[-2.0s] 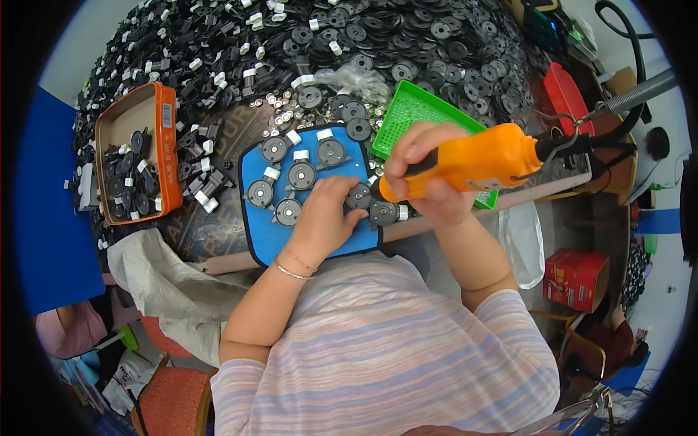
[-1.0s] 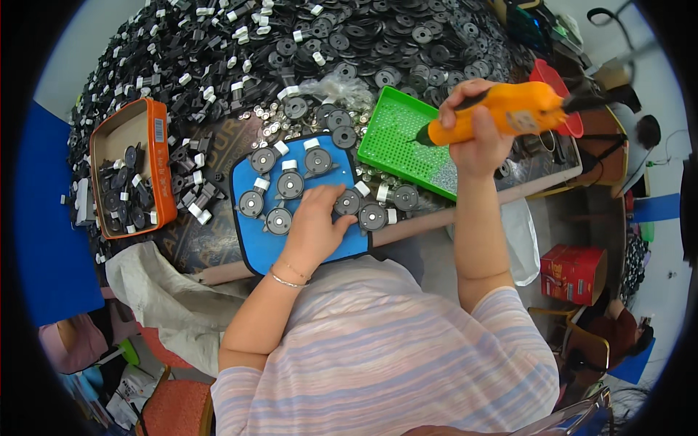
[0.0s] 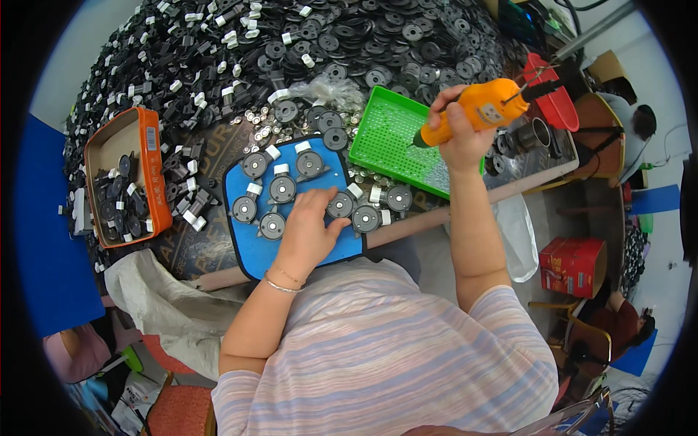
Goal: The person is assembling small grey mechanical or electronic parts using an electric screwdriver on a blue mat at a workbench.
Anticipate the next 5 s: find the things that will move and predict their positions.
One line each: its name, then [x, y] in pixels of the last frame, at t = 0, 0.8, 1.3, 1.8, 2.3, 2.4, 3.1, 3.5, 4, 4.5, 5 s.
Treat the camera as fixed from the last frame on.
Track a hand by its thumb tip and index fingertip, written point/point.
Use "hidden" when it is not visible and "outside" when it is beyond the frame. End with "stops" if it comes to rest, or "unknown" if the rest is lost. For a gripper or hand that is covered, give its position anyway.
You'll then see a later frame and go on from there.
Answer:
orange electric screwdriver: [478, 110] [424, 183] [418, 196] [395, 175] [491, 108] [483, 108] [464, 93] [460, 86] [498, 113] [546, 149] [579, 205]
green screw tray: [409, 142] [409, 142] [409, 142] [409, 142] [409, 142] [409, 142] [409, 142] [409, 142] [409, 142] [430, 145] [429, 142]
round grey part with white tab: [310, 163] [310, 163] [310, 163] [310, 163] [312, 164] [310, 164] [328, 184] [328, 184] [330, 182] [326, 182] [323, 182]
left hand: [344, 222]/[335, 192] [346, 223]/[338, 192] [342, 224]/[337, 193] [345, 219]/[342, 195] [311, 186]/[307, 146] [310, 183]/[306, 145] [327, 201]/[326, 168] [327, 201]/[327, 170] [332, 193]/[336, 156] [385, 146]/[384, 132] [358, 109]/[349, 106]
right hand: [452, 106]/[453, 92] [385, 214]/[365, 177] [364, 246]/[346, 199] [335, 222]/[336, 192] [465, 103]/[465, 88] [456, 104]/[457, 89] [430, 88]/[438, 75] [428, 81]/[434, 71] [490, 111]/[471, 88] [559, 155]/[540, 122] [573, 207]/[571, 181]

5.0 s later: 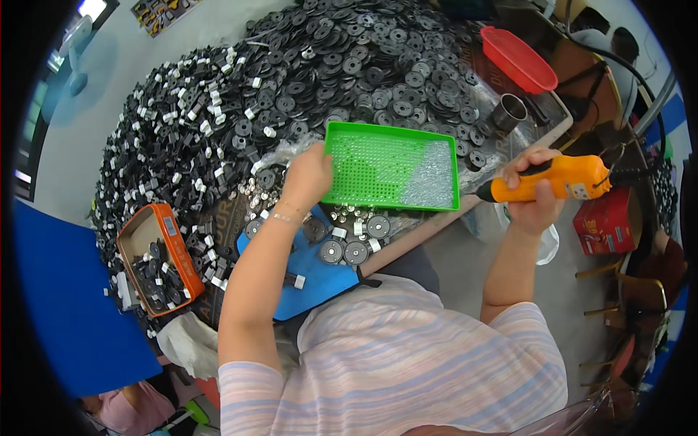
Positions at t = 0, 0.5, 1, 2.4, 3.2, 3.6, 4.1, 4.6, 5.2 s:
orange electric screwdriver: [551, 180] [535, 164] [522, 162] [474, 162] [458, 146] [453, 143] [450, 143] [405, 163] [379, 164]
green screw tray: [392, 167] [340, 128] [386, 154] stops
round grey part with white tab: [314, 229] [314, 229] [314, 229] [314, 229] [319, 228] [342, 211] [355, 212] stops
left hand: [327, 156]/[320, 155] [301, 150]/[285, 146] [356, 179]/[332, 170] [349, 275]/[336, 242] [321, 243]/[315, 213] [347, 226]/[336, 197] [358, 228]/[352, 201] [359, 227]/[353, 200] [363, 228]/[358, 202]
right hand: [542, 186]/[536, 157] [515, 161]/[522, 142] [495, 162]/[503, 141] [456, 178]/[443, 149] [430, 153]/[431, 133] [419, 151]/[420, 132] [416, 152]/[417, 136] [362, 189]/[361, 161] [339, 199]/[337, 169]

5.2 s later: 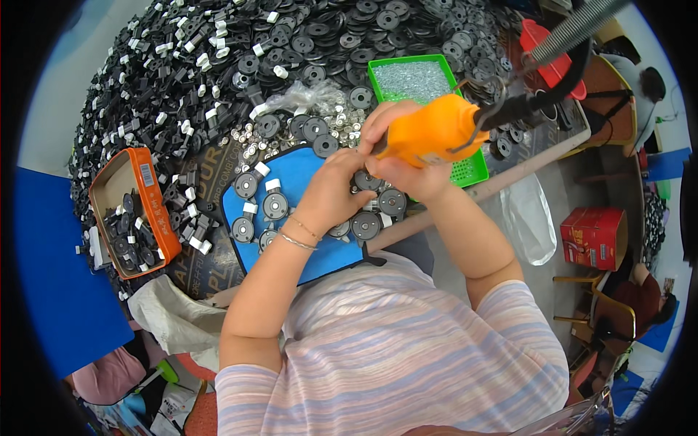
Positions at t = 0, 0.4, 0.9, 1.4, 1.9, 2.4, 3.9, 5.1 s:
orange electric screwdriver: [432, 132] [497, 124] [490, 127] [482, 160] [461, 158] [486, 163] [493, 174] [454, 165]
left hand: [371, 197]/[370, 167] [367, 195]/[365, 165] [366, 195]/[364, 165] [367, 195]/[364, 165] [369, 197]/[367, 165] [373, 190]/[368, 182] [365, 186]/[364, 182] [363, 197]/[371, 162]
right hand: [375, 166]/[374, 127] [455, 129]/[454, 107] [447, 134]/[448, 113] [435, 186]/[419, 146] [409, 187]/[397, 146] [459, 191]/[432, 140] [467, 199]/[439, 149] [401, 187]/[398, 148]

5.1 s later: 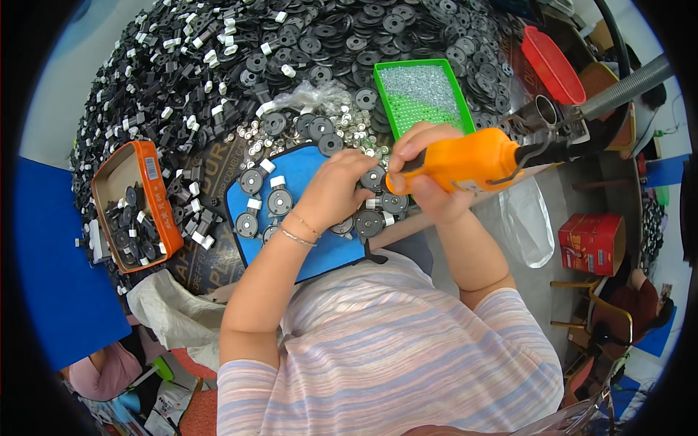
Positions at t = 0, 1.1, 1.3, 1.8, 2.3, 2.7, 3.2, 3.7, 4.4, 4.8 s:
orange electric screwdriver: [458, 163] [509, 130] [504, 132] [499, 134] [499, 133] [497, 132] [421, 154] [386, 140] [486, 118] [485, 115]
round grey part with white tab: [279, 202] [279, 205] [285, 194] [332, 187] [329, 185] [328, 184] [325, 187] [325, 187] hidden hidden
left hand: [366, 196]/[375, 162] [287, 218]/[280, 185] [293, 210]/[286, 180] [338, 202]/[327, 173] [336, 202]/[328, 173] [336, 202]/[329, 172] [339, 202]/[332, 171] [340, 203]/[335, 172] unknown
right hand: [408, 182]/[405, 146] [490, 131]/[491, 106] [476, 133]/[479, 111] [470, 137]/[467, 115] [468, 134]/[468, 113] [467, 133]/[471, 114] [360, 190]/[357, 145] [327, 183]/[327, 152] [449, 119]/[452, 99] [449, 119]/[450, 100]

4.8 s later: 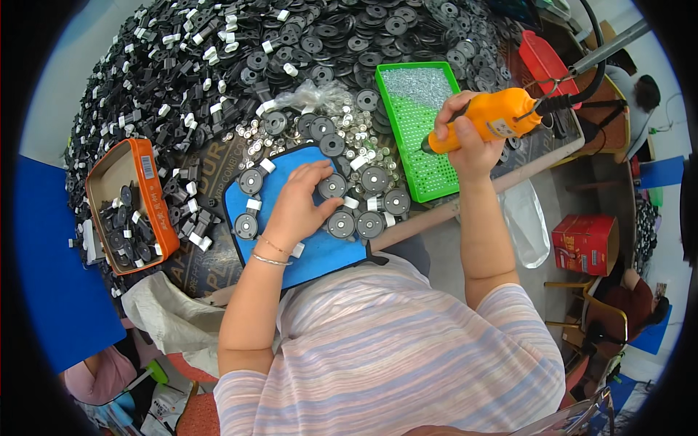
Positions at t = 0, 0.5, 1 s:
orange electric screwdriver: [489, 119] [457, 144] [386, 151]
right hand: [454, 122]/[455, 103] [418, 169]/[398, 128] [319, 195]/[322, 160]

